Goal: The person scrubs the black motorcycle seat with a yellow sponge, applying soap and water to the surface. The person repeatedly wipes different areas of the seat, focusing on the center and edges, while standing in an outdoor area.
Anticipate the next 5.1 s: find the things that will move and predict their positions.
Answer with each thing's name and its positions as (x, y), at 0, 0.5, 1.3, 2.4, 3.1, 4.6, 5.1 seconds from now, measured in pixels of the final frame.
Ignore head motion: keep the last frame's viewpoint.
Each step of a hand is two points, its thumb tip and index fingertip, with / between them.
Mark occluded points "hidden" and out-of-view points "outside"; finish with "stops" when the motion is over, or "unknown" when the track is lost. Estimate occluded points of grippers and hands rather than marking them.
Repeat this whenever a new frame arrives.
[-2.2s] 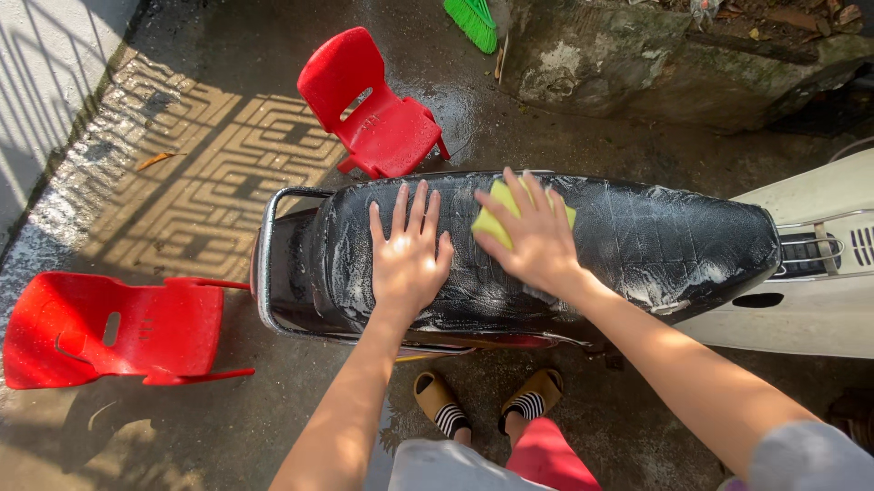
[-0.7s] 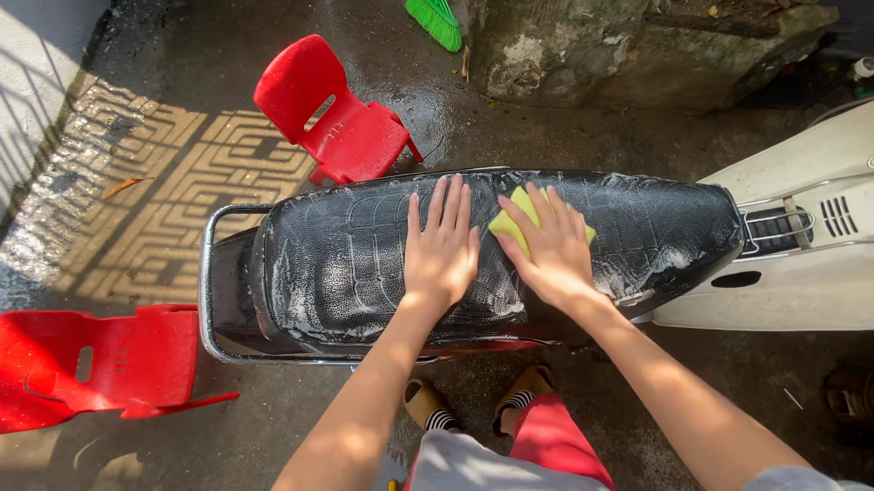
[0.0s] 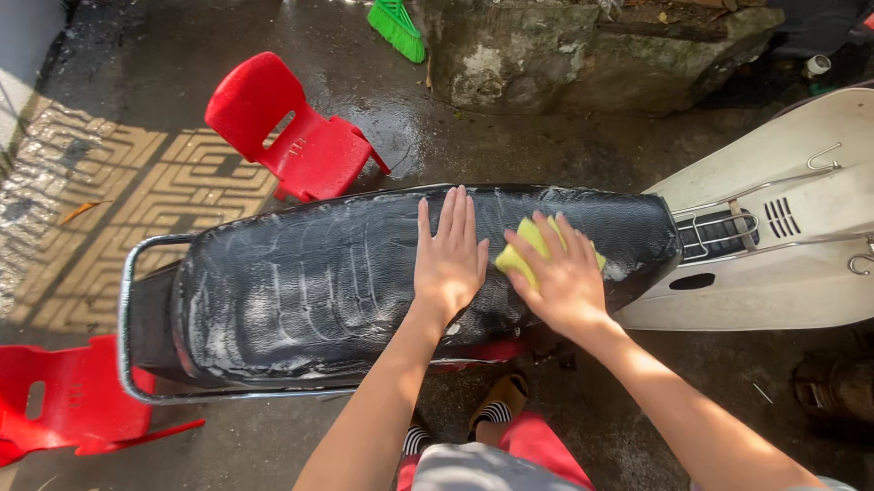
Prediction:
yellow sponge: (544, 251) (596, 224) (644, 209) (642, 208) (655, 223) (498, 250) (475, 212)
left hand: (488, 243)/(471, 201) (550, 235)/(526, 194) (622, 211)/(609, 180) (621, 201)/(617, 173) (596, 246)/(597, 205) (367, 301)/(382, 256) (352, 284)/(352, 236)
right hand: (511, 272)/(507, 233) (563, 235)/(564, 205) (628, 218)/(631, 195) (630, 219)/(625, 197) (624, 225)/(628, 205) (464, 267)/(461, 226) (436, 214)/(443, 180)

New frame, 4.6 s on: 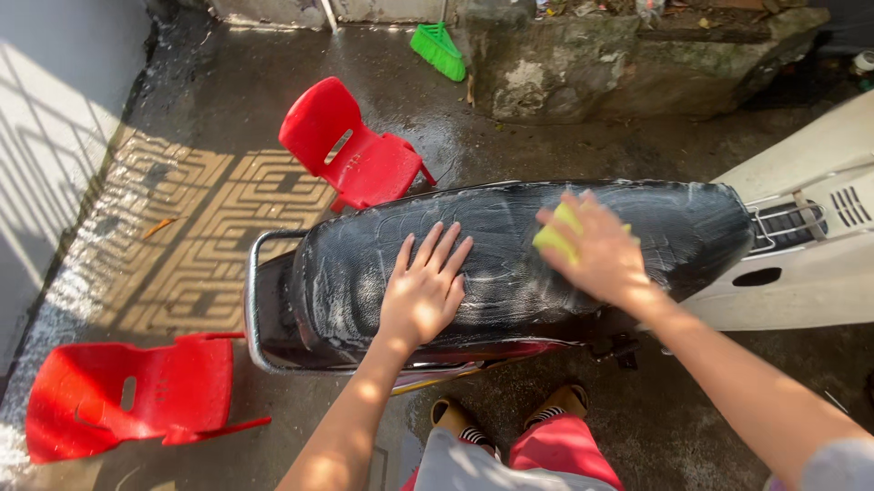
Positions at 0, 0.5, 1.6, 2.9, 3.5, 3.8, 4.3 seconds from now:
yellow sponge: (576, 235) (551, 202) (455, 221) (465, 242) (463, 219) (468, 262) (471, 280)
left hand: (460, 280)/(470, 241) (447, 265)/(446, 222) (399, 263)/(389, 223) stops
right hand: (543, 252)/(540, 214) (514, 204)/(518, 174) (430, 263)/(421, 229) (427, 248)/(416, 206) (436, 243)/(423, 211) (437, 283)/(427, 253) (438, 313)/(430, 279)

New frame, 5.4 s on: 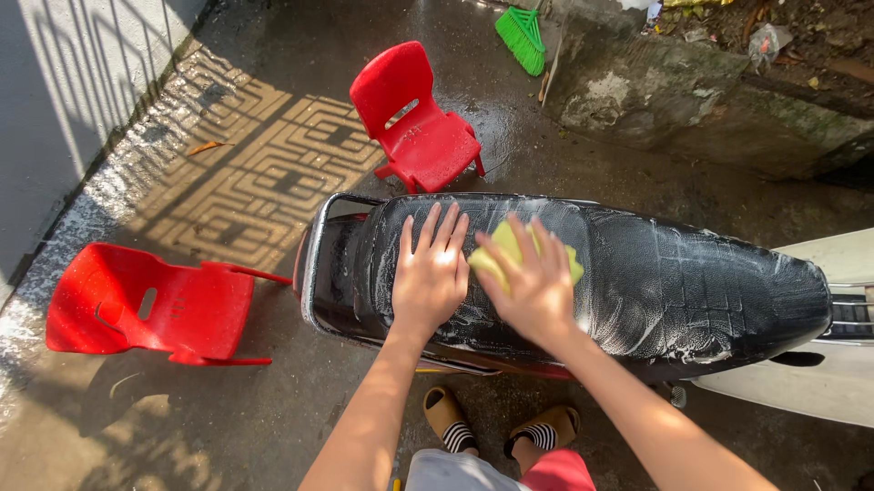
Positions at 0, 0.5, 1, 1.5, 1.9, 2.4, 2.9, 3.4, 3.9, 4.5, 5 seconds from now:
yellow sponge: (522, 256) (516, 233) (485, 269) (478, 259) (471, 265) (457, 276) (451, 249) (462, 251) (456, 289) (464, 271) (469, 232)
left hand: (460, 255)/(467, 216) (460, 254)/(466, 218) (463, 275)/(461, 234) (531, 301)/(529, 240) (512, 302)/(521, 261) (521, 284)/(468, 242) (501, 272)/(486, 228) (513, 270)/(496, 234) (492, 322)/(499, 275) (508, 300)/(504, 256) (514, 257)/(508, 220)
right hand: (479, 270)/(480, 237) (479, 248)/(473, 218) (451, 278)/(435, 261) (537, 261)/(536, 229) stops

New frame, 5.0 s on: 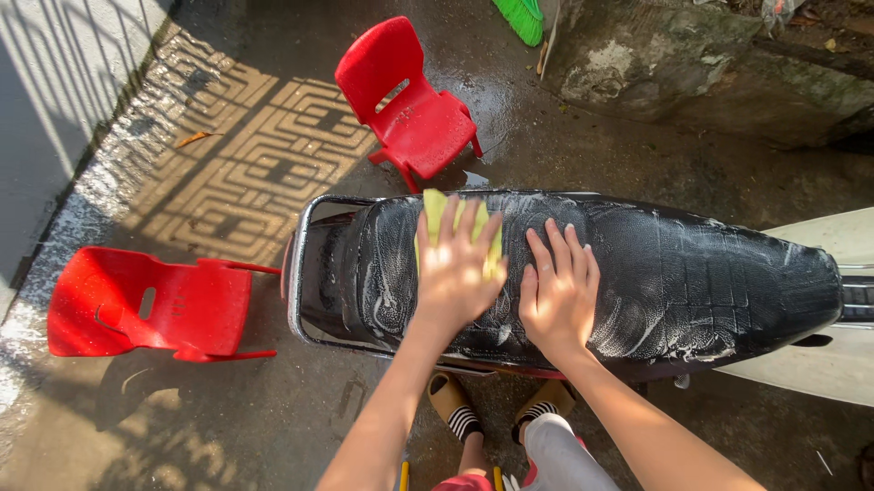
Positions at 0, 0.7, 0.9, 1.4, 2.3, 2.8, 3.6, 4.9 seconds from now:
yellow sponge: (456, 235) (444, 271) (415, 236) (417, 267) (380, 214) (394, 207) (375, 219) (487, 258)
left hand: (504, 260)/(498, 219) (484, 301)/(484, 254) (458, 259)/(451, 215) (462, 249)/(452, 210) (400, 218)/(387, 189) (406, 203)/(407, 170) (384, 215)/(378, 175) (529, 274)/(529, 230)
right hand: (530, 267)/(530, 232) (507, 263)/(503, 219) (506, 266)/(503, 220) (500, 263)/(504, 218) (497, 259)/(501, 215) (409, 240)/(417, 196) (405, 234)/(415, 197) (601, 254)/(599, 217)

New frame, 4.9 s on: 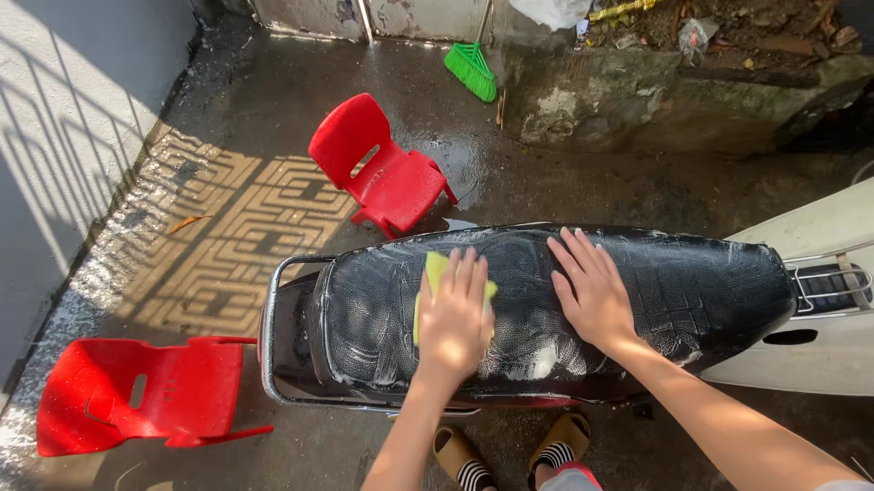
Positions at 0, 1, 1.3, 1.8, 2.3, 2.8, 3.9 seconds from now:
yellow sponge: (449, 293) (528, 274) (597, 290) (648, 267) (696, 292) (735, 264) (720, 256)
left hand: (489, 303)/(484, 262) (569, 290)/(564, 245) (644, 310)/(643, 266) (689, 315)/(681, 253) (608, 300)/(605, 261) (641, 283)/(624, 245) (645, 278)/(631, 235)
right hand: (555, 275)/(547, 241) (600, 252)/(583, 237) (677, 257)/(630, 251) (671, 253)/(655, 228) (647, 296)/(643, 255) (683, 278)/(674, 235) (690, 264)/(692, 240)

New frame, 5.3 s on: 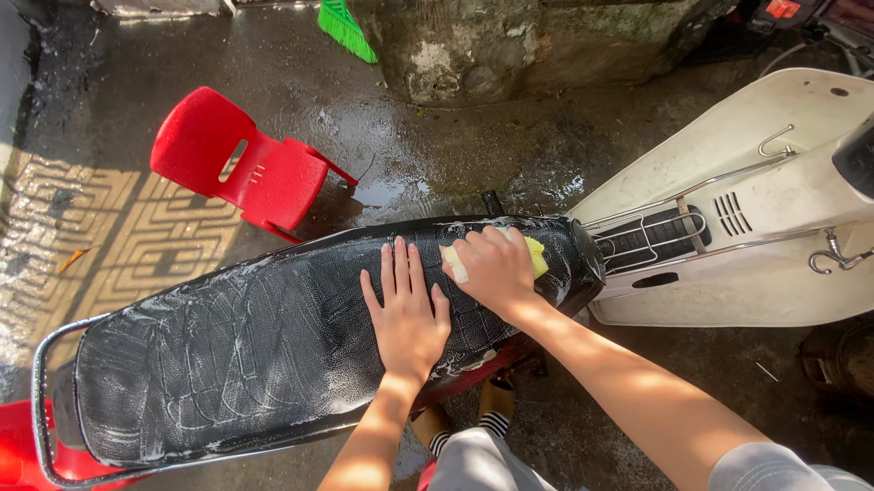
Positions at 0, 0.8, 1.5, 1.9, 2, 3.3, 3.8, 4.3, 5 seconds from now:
yellow sponge: (503, 256) (478, 228) (421, 344) (433, 338) (463, 312) (533, 242) (525, 261) (480, 286) (399, 246)
left hand: (434, 289)/(414, 247) (277, 337)/(276, 297) (280, 335)/(277, 295) (301, 336)/(283, 292) (302, 336)/(285, 292) (303, 324)/(290, 277) (318, 293)/(302, 250) stops
right hand: (450, 259)/(464, 255) (431, 216)/(440, 219) (389, 354)/(373, 336) (410, 341)/(387, 313) (447, 322)/(424, 298) (507, 241)/(541, 231) (506, 275)/(517, 246) (462, 315)/(461, 276) (366, 257)/(376, 225)

